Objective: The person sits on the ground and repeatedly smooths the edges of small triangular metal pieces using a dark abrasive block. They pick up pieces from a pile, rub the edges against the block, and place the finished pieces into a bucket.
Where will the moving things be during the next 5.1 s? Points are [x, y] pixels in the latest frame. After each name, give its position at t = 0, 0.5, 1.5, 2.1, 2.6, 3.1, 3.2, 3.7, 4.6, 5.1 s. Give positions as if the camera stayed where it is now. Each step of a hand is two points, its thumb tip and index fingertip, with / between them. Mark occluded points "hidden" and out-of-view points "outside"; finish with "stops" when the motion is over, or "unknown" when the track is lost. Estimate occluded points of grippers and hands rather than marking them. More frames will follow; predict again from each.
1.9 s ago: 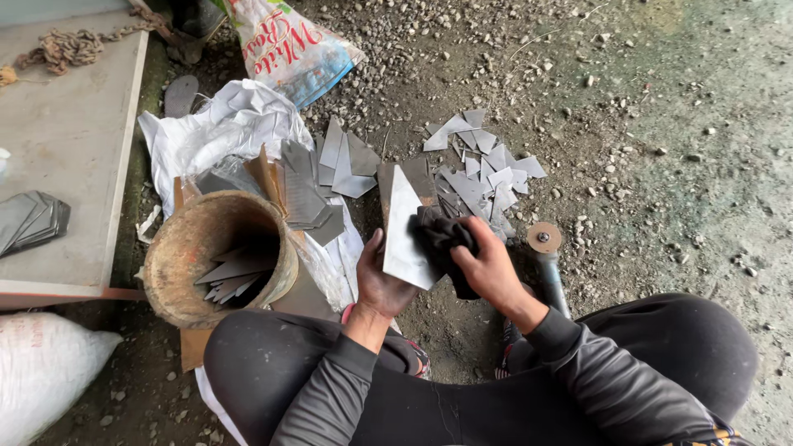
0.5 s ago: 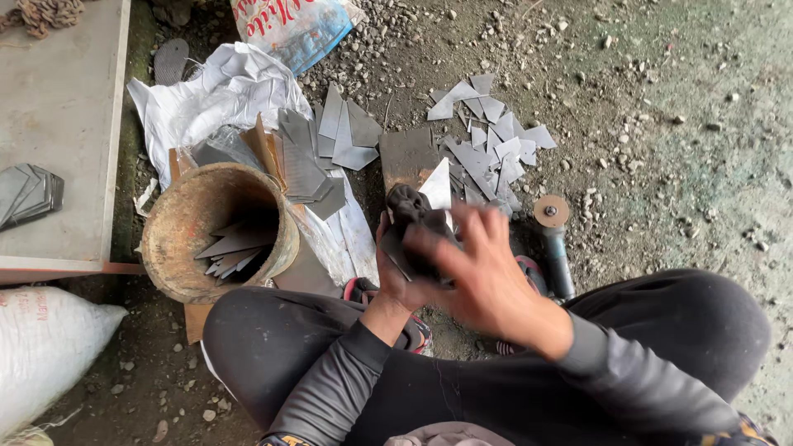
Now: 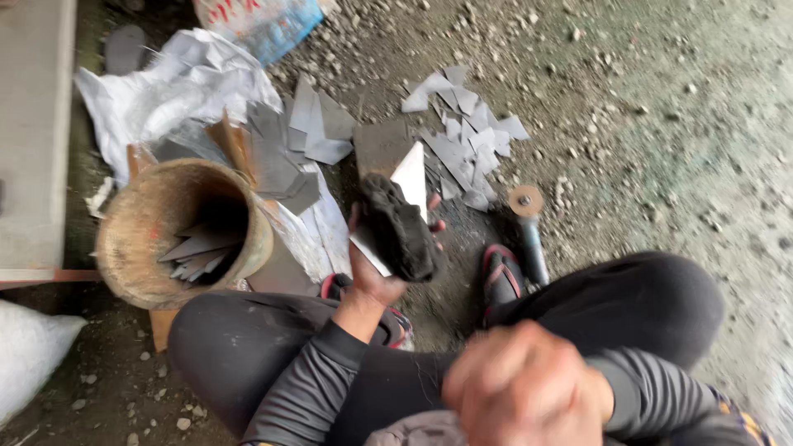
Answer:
dark abrasive rag: [399, 227] [381, 215] [384, 210] [365, 247] [428, 135] [369, 238] [386, 208] [462, 171] [387, 225] [444, 147]
triangular metal piece: [401, 196] [386, 183] [403, 168] [395, 206] [405, 245] [381, 197] [383, 217] [373, 213] [400, 195] [406, 230]
left hand: [354, 200]/[405, 180] [343, 195]/[393, 178] [350, 201]/[397, 182] [351, 215]/[403, 190] [372, 228]/[427, 214] [338, 214]/[390, 181] [347, 215]/[395, 188] [360, 204]/[381, 196] [351, 199]/[412, 192] [360, 203]/[415, 200]
right hand: [547, 441]/[519, 443] outside [386, 268]/[381, 209] [376, 263]/[372, 247] [433, 166]/[437, 154] [386, 262]/[383, 250] [395, 234]/[394, 224] [483, 133]/[471, 141] [390, 239]/[392, 224] [438, 175]/[443, 165]

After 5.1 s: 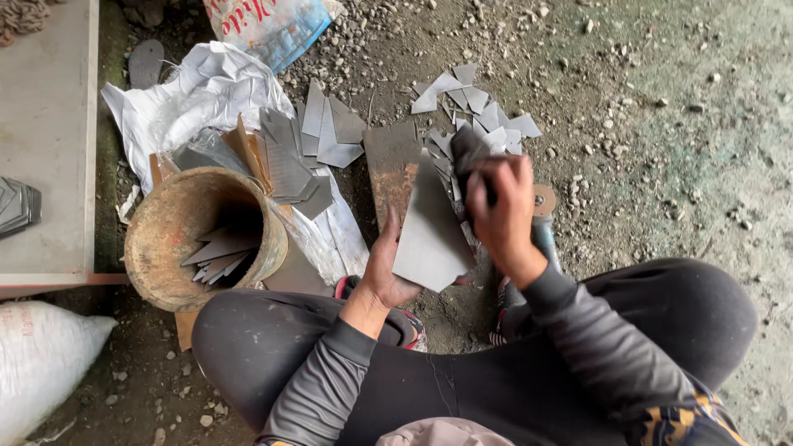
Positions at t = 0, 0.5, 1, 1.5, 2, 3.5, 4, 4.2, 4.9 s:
dark abrasive rag: [471, 157] [506, 152] [460, 178] [452, 170] [454, 167] [441, 195] [443, 183] [386, 248] [427, 194]
triangular metal piece: [430, 235] [444, 253] [187, 235] [208, 237] [227, 239] stops
triangular metal piece: [330, 136] [330, 136] [330, 136] [330, 136] [335, 139] [425, 180] [437, 207] [439, 188] [446, 204]
left hand: [388, 209]/[440, 208] [413, 245]/[450, 235] [179, 237]/[180, 224] [207, 202]/[183, 199] [339, 165]/[341, 168] [361, 185]/[415, 162] [390, 200]/[434, 188] [386, 202]/[439, 189] [398, 209]/[444, 201]
right hand: [464, 185]/[470, 175] [519, 132]/[520, 137] [470, 156]/[473, 150] [460, 153]/[463, 152] [463, 149]/[459, 153] [446, 183]/[448, 166] [436, 201]/[442, 183] [398, 265]/[401, 248] [427, 219]/[436, 204]

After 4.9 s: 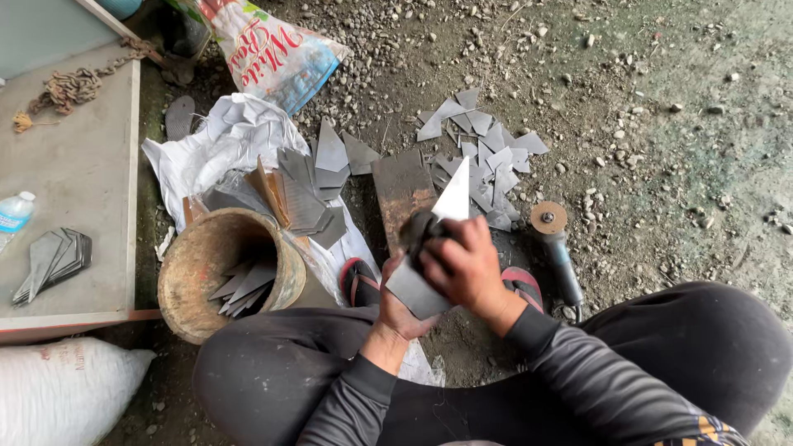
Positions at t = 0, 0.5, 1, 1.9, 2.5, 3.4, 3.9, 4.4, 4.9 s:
dark abrasive rag: [424, 235] [521, 151] [423, 246] [467, 261] [455, 260] [385, 287] [390, 290] [418, 262] [441, 229]
triangular metal piece: [434, 248] [418, 254] [390, 240] [419, 240] [381, 234] [417, 235] [411, 241] [404, 246] [417, 254]
left hand: [398, 252]/[445, 239] [379, 253]/[441, 228] [358, 251]/[412, 208] [402, 239]/[400, 226] [337, 236]/[395, 203] [388, 240]/[435, 222] [381, 243]/[426, 219] [380, 245]/[424, 216] [392, 248]/[440, 225]
right hand: [426, 259]/[432, 245] [521, 160]/[527, 162] [419, 279]/[423, 262] [473, 213]/[461, 211] [450, 234]/[445, 238] [400, 305]/[399, 291] [395, 315]/[395, 298] [424, 279]/[427, 265] [438, 255]/[446, 243]

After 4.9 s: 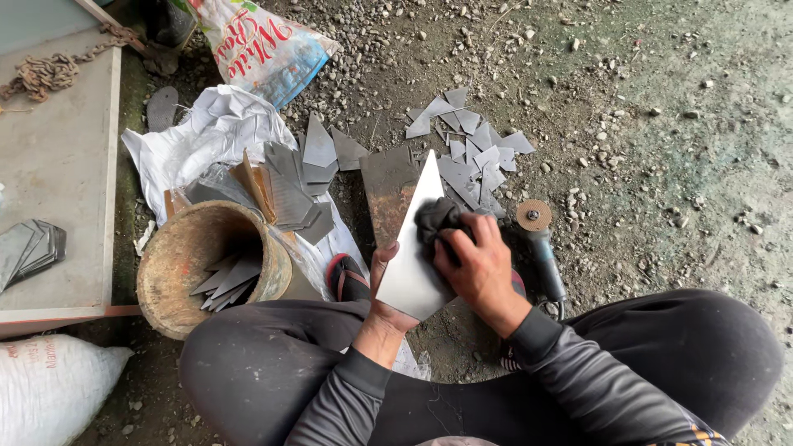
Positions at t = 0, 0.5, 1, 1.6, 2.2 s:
dark abrasive rag: [439, 224] [458, 199] [501, 164] [479, 184] [381, 307]
triangular metal piece: [418, 248] [435, 286] [434, 274] [431, 281] [410, 252]
left hand: [390, 242]/[438, 221] [414, 259]/[460, 258] [403, 256]/[466, 244] [404, 261]/[463, 252] [382, 242]/[432, 211]
right hand: [435, 250]/[443, 238] [456, 218]/[464, 207] [499, 180]/[509, 174] [486, 191]/[496, 185] [388, 333]/[386, 315]

